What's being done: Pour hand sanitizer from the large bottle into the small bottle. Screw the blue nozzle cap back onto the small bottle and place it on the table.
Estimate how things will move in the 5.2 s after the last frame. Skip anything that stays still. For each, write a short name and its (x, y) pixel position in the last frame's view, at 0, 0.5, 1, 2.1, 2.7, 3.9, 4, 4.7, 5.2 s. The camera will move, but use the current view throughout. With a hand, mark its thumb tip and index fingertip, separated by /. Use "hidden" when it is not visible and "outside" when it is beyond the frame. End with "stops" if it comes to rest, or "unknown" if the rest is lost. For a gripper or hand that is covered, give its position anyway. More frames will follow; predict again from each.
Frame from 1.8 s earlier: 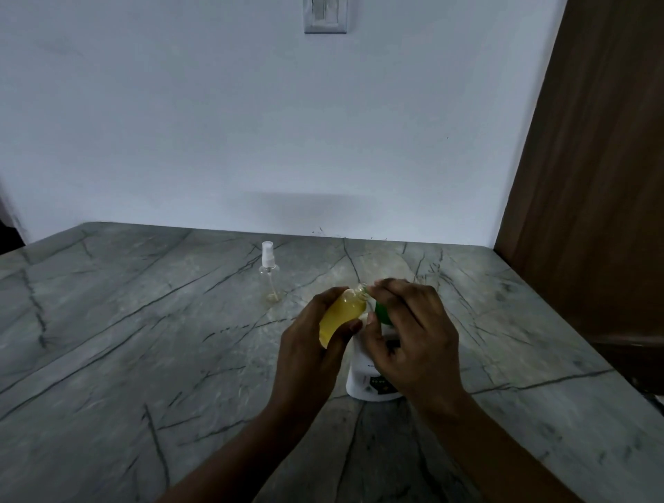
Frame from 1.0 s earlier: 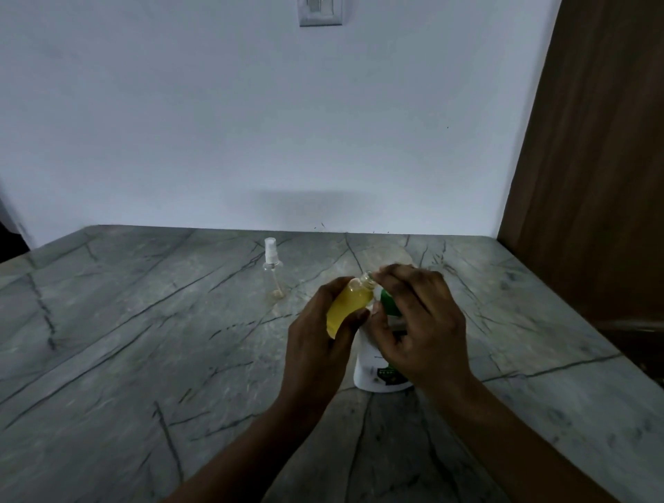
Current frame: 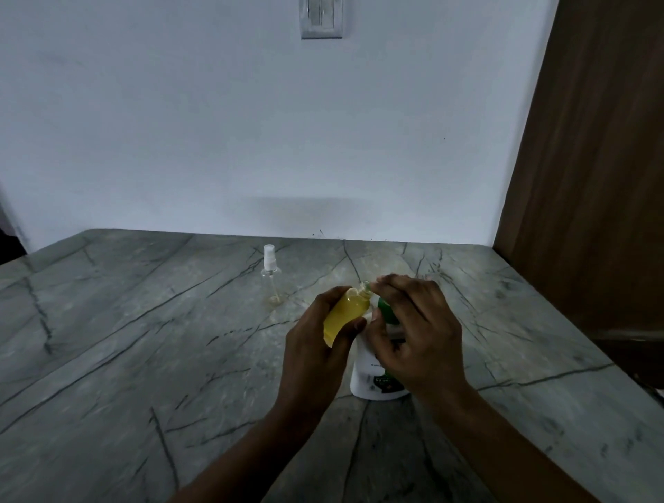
small yellow-filled bottle: (344, 314) (345, 314) (345, 315) (320, 340) (305, 344) (274, 359) (274, 358) (279, 358) (280, 358)
blue nozzle cap: hidden hidden hidden (435, 351) (448, 320) (291, 261) (284, 269) (276, 316) (276, 320)
left hand: (363, 320)/(353, 289) (363, 319)/(352, 289) (362, 321)/(349, 292) (330, 336)/(318, 320) (316, 339)/(303, 323) (288, 352)/(273, 334) (289, 351)/(274, 334) (289, 354)/(278, 328) (291, 355)/(281, 332)
right hand: (376, 303)/(378, 280) (378, 302)/(378, 277) (375, 304)/(377, 278) (446, 349)/(454, 342) (439, 314)/(450, 335) (277, 271)/(289, 256) (273, 282)/(283, 265) (277, 329)/(267, 311) (270, 333)/(268, 316)

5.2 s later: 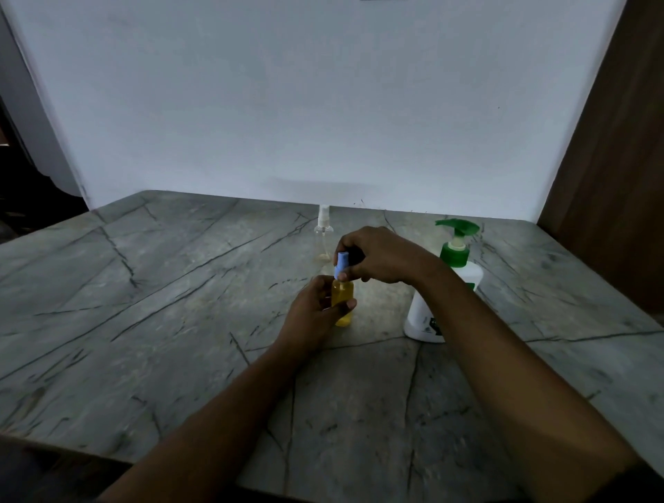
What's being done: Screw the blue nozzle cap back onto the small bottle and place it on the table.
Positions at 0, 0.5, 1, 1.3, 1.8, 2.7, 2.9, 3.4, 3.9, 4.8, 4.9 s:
small yellow-filled bottle: (342, 302) (342, 303) (343, 304) (342, 304) (342, 303) (341, 304) (341, 305) (339, 300) (354, 270) (359, 251) (359, 249)
blue nozzle cap: (342, 265) (342, 270) (344, 269) (342, 270) (343, 269) (342, 269) (344, 269) (342, 268) (358, 241) (361, 223) (361, 223)
left hand: (354, 298)/(342, 280) (355, 298)/(342, 279) (358, 301)/(341, 274) (354, 301)/(340, 280) (355, 302)/(341, 281) (354, 303)/(340, 282) (355, 304)/(340, 280) (322, 312)/(312, 287) (320, 296)/(304, 274) (311, 292)/(291, 274) (308, 292)/(289, 273)
right hand: (337, 277)/(334, 262) (321, 255)/(359, 263) (324, 269)/(354, 266) (342, 281)/(330, 265) (339, 282)/(335, 266) (333, 264)/(343, 261) (333, 274)/(345, 254) (322, 305)/(345, 287) (342, 272)/(356, 258) (327, 241)/(338, 220) (309, 255)/(335, 231)

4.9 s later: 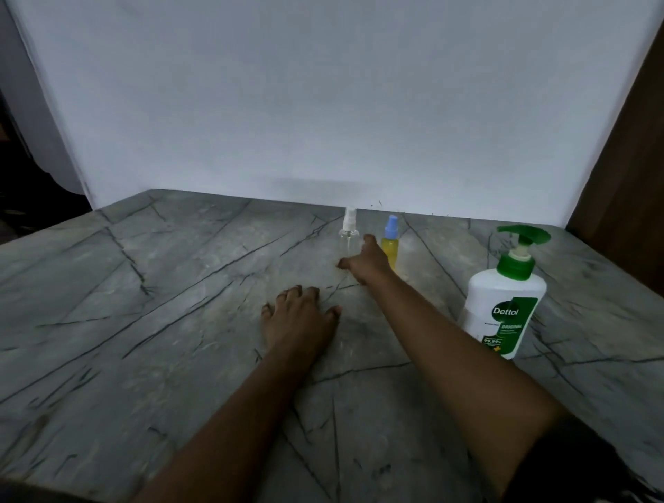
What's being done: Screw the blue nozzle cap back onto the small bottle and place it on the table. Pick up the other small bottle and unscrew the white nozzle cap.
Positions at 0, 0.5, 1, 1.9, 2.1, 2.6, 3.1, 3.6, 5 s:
small clear bottle: (349, 246) (345, 256) (409, 339) (420, 324) (420, 322) (425, 336) (420, 340) stops
white nozzle cap: (350, 219) (348, 226) (419, 295) (447, 269) (446, 260) (439, 283) (426, 292) stops
left hand: (339, 303)/(315, 281) (324, 298)/(308, 280) (393, 298)/(388, 285) (453, 317)/(436, 285) (447, 311)/(432, 282) (439, 333)/(435, 303) (434, 342)/(428, 307) (429, 341)/(426, 310) (429, 340)/(427, 309)
right hand: (336, 261)/(362, 236) (331, 265)/(348, 253) (389, 360)/(413, 341) (413, 276)/(442, 276) (415, 272)/(437, 271) (418, 300)/(431, 277) (425, 311)/(422, 265) (414, 308)/(424, 291) (423, 319)/(427, 260)

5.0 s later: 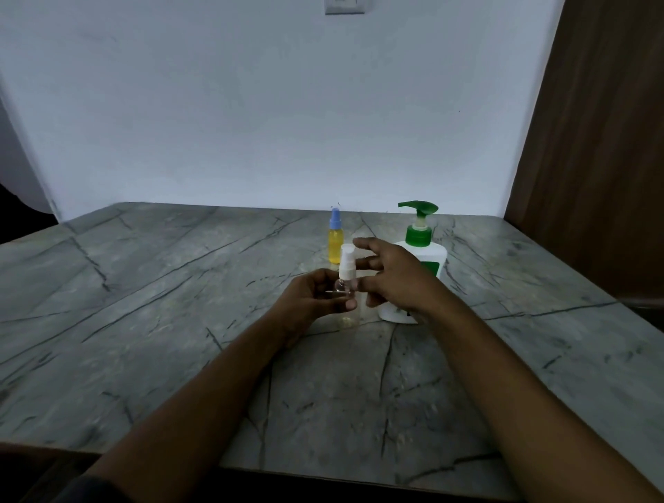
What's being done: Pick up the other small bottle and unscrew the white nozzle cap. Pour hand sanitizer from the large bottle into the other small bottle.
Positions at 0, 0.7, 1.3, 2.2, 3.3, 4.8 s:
small clear bottle: (345, 305) (345, 305) (345, 303) (348, 296) (349, 295) (376, 224)
white nozzle cap: (348, 260) (348, 260) (349, 250) (483, 272) (470, 307) (473, 276)
left hand: (353, 304)/(352, 279) (352, 304)/(351, 279) (352, 306)/(352, 281) (360, 299)/(354, 275) (359, 296)/(354, 273) (400, 233)/(386, 198)
right hand: (344, 285)/(351, 238) (344, 279)/(346, 246) (342, 265)/(347, 232) (465, 283)/(465, 277) (453, 289)/(477, 300) (413, 206)/(413, 199)

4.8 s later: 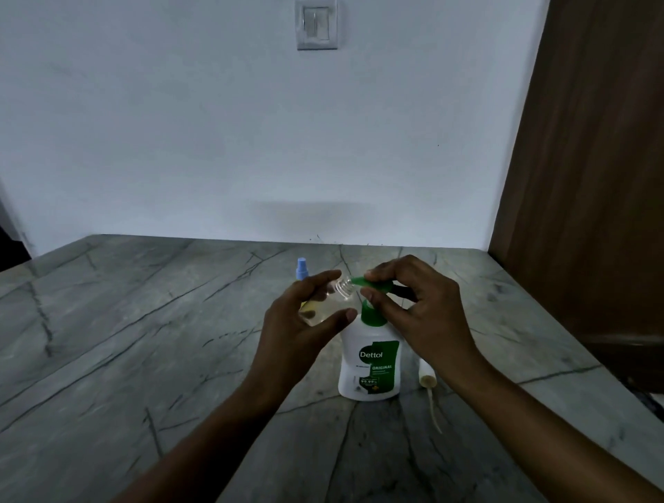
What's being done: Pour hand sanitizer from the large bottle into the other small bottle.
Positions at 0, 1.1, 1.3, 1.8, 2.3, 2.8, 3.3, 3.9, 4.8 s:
small clear bottle: (327, 302) (330, 304) (329, 307) (330, 306) (332, 307) stops
left hand: (352, 313)/(339, 272) (354, 315)/(339, 270) (352, 319)/(337, 275) (355, 318)/(339, 274) (358, 318)/(343, 275) (355, 327)/(341, 284) (358, 320)/(342, 277) (355, 319)/(339, 276) (360, 319)/(341, 277)
right hand: (365, 287)/(366, 276) (365, 315)/(369, 279) (374, 305)/(372, 278) (369, 311)/(369, 279) (368, 307)/(366, 279) (367, 307)/(367, 287) (373, 307)/(370, 282) (367, 309)/(367, 280) (373, 311)/(370, 282)

